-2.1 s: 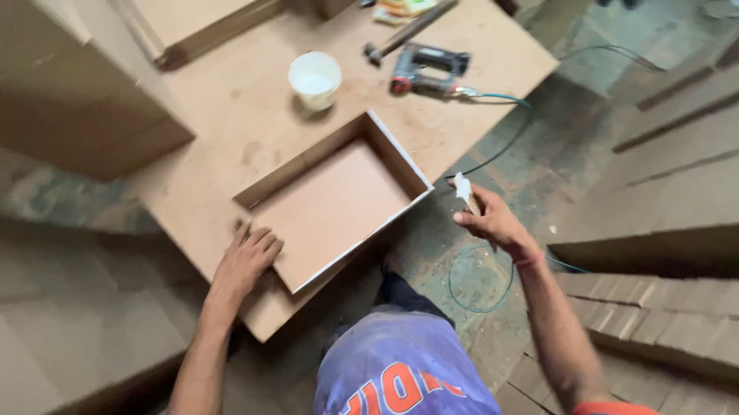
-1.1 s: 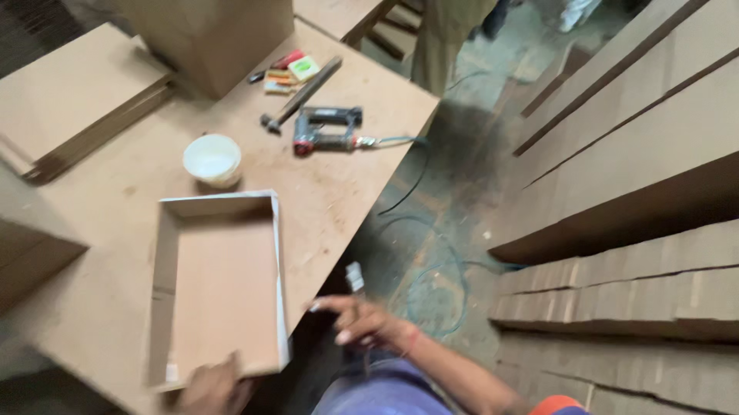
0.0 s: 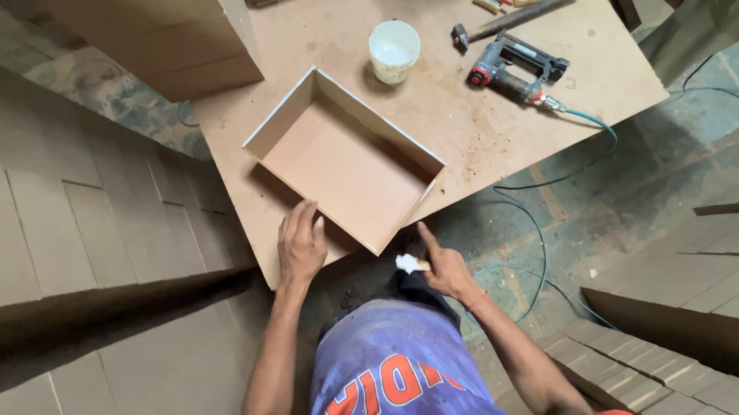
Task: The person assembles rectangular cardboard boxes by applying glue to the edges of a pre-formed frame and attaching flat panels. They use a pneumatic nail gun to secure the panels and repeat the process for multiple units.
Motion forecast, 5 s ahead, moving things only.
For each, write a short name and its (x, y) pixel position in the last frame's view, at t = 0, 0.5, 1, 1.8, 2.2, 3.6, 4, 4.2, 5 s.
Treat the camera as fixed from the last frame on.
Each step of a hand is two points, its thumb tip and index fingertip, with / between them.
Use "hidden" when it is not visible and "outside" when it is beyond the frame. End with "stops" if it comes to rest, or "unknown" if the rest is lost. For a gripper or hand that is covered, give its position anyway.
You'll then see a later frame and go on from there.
open rectangular brown box: (344, 161) (340, 159) (341, 157) (342, 157) (346, 157) (347, 159) (346, 155) (363, 158) (374, 184)
wooden glue brush: (425, 266) (457, 207) (429, 240) (473, 184) (448, 198) (479, 141) (458, 167) (484, 184) (491, 225)
left hand: (318, 221)/(314, 204) (339, 212)/(339, 200) (338, 213)/(339, 198) (339, 212)/(340, 198) (341, 213)/(342, 201) (343, 212)/(343, 198) (343, 214)/(343, 197) (357, 241)/(348, 204) (418, 236)/(408, 208)
right hand: (426, 267)/(423, 221) (456, 213)/(455, 196) (437, 252)/(425, 228) (470, 198)/(464, 183) (452, 214)/(443, 193) (470, 158)/(465, 156) (460, 170)/(452, 175) (478, 194)/(474, 189) (484, 221)/(487, 207)

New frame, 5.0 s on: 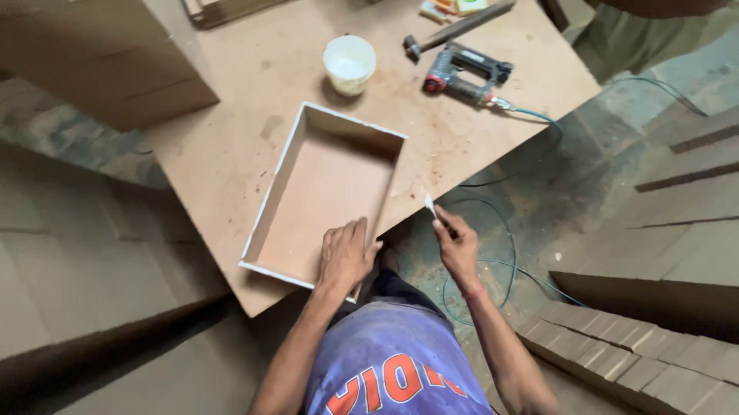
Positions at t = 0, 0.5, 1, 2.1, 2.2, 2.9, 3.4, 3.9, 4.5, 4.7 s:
open rectangular brown box: (327, 198) (314, 200) (344, 181) (312, 223) (309, 229) (287, 206) stops
wooden glue brush: (443, 225) (403, 182) (431, 189) (452, 175) (453, 171) (397, 152) (370, 72) (335, 45) (384, 87) (408, 151)
left hand: (375, 244)/(362, 218) (331, 269)/(322, 252) (215, 265)/(262, 214) (387, 214)/(360, 205) (398, 222)/(372, 205) (302, 293)/(281, 352) (355, 329)/(340, 365) (376, 394)/outside (331, 372)/(319, 385) (300, 352)/(284, 358)
right hand: (436, 222)/(438, 208) (406, 191)/(397, 170) (435, 198)/(424, 178) (448, 182)/(437, 167) (449, 180)/(440, 166) (403, 157)/(387, 144) (376, 71)/(366, 71) (327, 59)/(324, 60) (385, 95)/(376, 99) (400, 151)/(385, 137)

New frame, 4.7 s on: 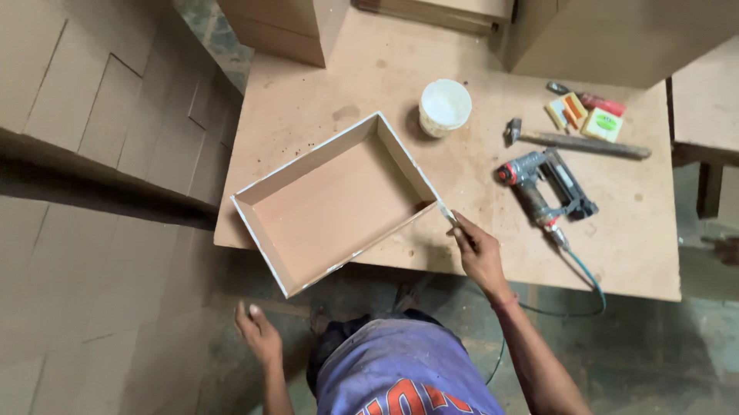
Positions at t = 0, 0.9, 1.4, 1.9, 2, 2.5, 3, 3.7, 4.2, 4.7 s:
open rectangular brown box: (336, 202) (336, 202) (336, 202) (336, 202) (336, 202) (336, 202) (335, 206) (360, 203) (382, 201) (382, 201)
wooden glue brush: (463, 233) (447, 227) (386, 282) (356, 306) (351, 302) (468, 225) (418, 275) (484, 245) (505, 118) (485, 108)
left hand: (255, 308)/(242, 302) (260, 308)/(253, 299) (266, 307)/(260, 298) (307, 299)/(298, 285) (309, 297)/(302, 286) (303, 302)/(299, 292) (298, 298)/(268, 273) (279, 250)/(264, 228) (313, 254)/(283, 236) (327, 294)/(298, 282)
right hand: (457, 228)/(454, 208) (432, 248)/(425, 221) (383, 296)/(368, 264) (345, 329)/(320, 294) (343, 327)/(317, 292) (449, 235)/(451, 210) (418, 283)/(410, 251) (468, 236)/(464, 236) (487, 105)/(484, 103) (447, 8)/outside

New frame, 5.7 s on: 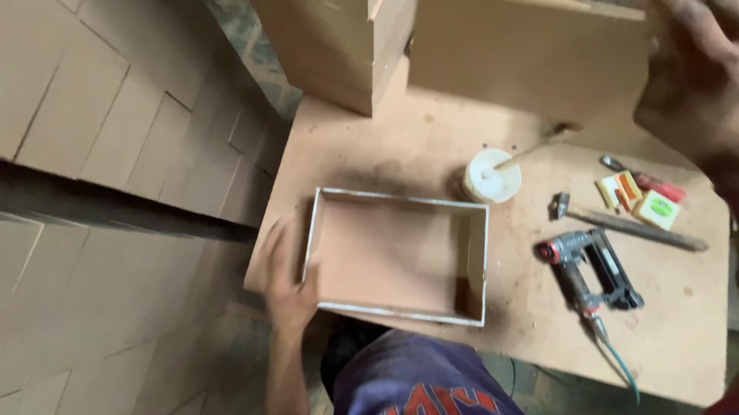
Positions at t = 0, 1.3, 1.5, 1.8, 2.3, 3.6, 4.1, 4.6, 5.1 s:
flat brown panel: (529, 58) (374, 233) (379, 233) (381, 232) (373, 240) (378, 242) (384, 252) (374, 245) (357, 243)
gray and red pneumatic nail gun: (588, 272) (588, 272) (588, 272) (588, 272) (588, 272) (588, 272) (557, 273) (529, 355) (456, 353)
left hand: (319, 255)/(289, 226) (317, 248)/(291, 210) (319, 248)/(294, 213) (319, 247)/(296, 214) (297, 276)/(283, 241) (288, 285)/(284, 273) (291, 290)/(287, 278) (289, 288)/(285, 275) (284, 283)/(279, 269)
right hand: (645, 76)/(636, 34) (455, 275)/(466, 252) (456, 274)/(464, 252) (456, 273)/(462, 253) (463, 305)/(473, 291) (467, 317)/(469, 302) (533, 294)/(565, 270) (525, 355)/(525, 366) (460, 351)/(459, 365)

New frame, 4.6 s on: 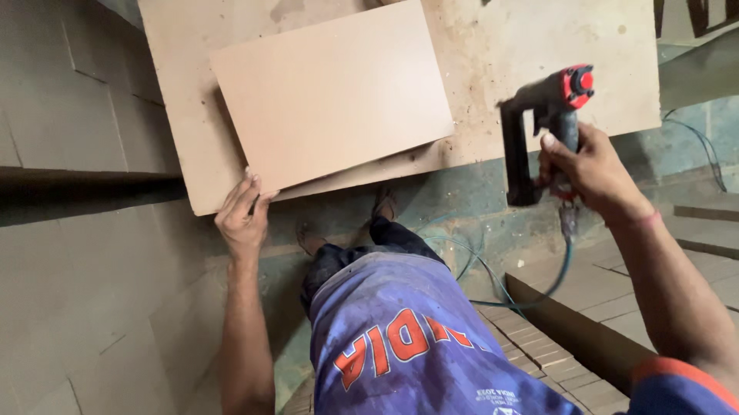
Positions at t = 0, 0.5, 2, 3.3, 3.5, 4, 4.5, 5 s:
flat brown panel: (334, 97) (319, 98) (321, 99) (309, 89) (307, 88) (302, 90) (293, 86) (293, 85)
gray and red pneumatic nail gun: (546, 133) (460, 166) (430, 168) (333, 180) (331, 179) (272, 198) (251, 199) (256, 194)
left hand: (270, 191)/(257, 179) (262, 189)/(247, 176) (265, 191)/(251, 175) (262, 180)/(248, 164) stops
right hand: (542, 136)/(545, 149) (472, 162)/(475, 178) (445, 167)/(453, 180) (364, 179)/(378, 192) (361, 178)/(377, 190) (317, 195)/(330, 203) (296, 195)/(312, 205) (300, 190)/(316, 200)

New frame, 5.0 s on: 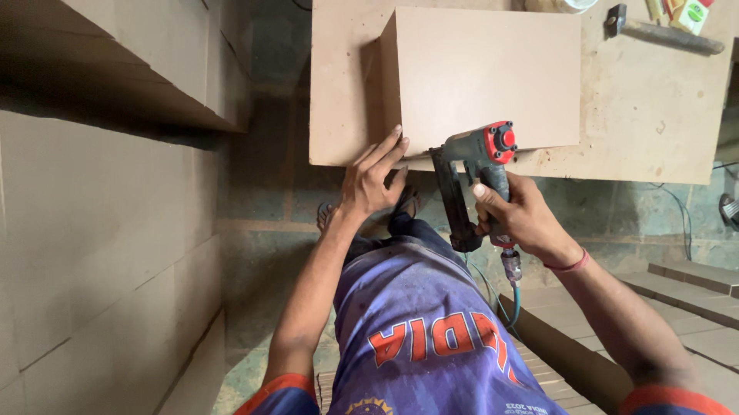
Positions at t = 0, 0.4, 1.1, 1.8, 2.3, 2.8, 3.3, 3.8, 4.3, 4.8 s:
open rectangular brown box: (482, 85) (478, 82) (419, 100) (386, 92) (378, 91) (377, 93) (377, 96) (397, 95) stops
flat brown panel: (488, 80) (485, 80) (431, 95) (400, 93) (391, 93) (389, 94) (389, 99) (409, 96) stops
gray and red pneumatic nail gun: (475, 182) (603, 151) (544, 225) (624, 141) (612, 125) (607, 128) (616, 127) (591, 149) stops
left hand: (401, 169)/(404, 138) (423, 161)/(400, 141) (394, 80)/(382, 53) (528, 124)/(530, 96) (523, 120)/(528, 100) (524, 119)/(526, 101) (520, 120)/(527, 89) (499, 176)/(493, 157) stops
right hand: (475, 186)/(480, 199) (598, 151)/(594, 163) (549, 241)/(551, 234) (620, 155)/(628, 160) (607, 141)/(618, 145) (603, 144)/(619, 150) (609, 148)/(617, 149) (590, 165)/(592, 162) (587, 164)/(588, 163) (586, 170)/(591, 167)

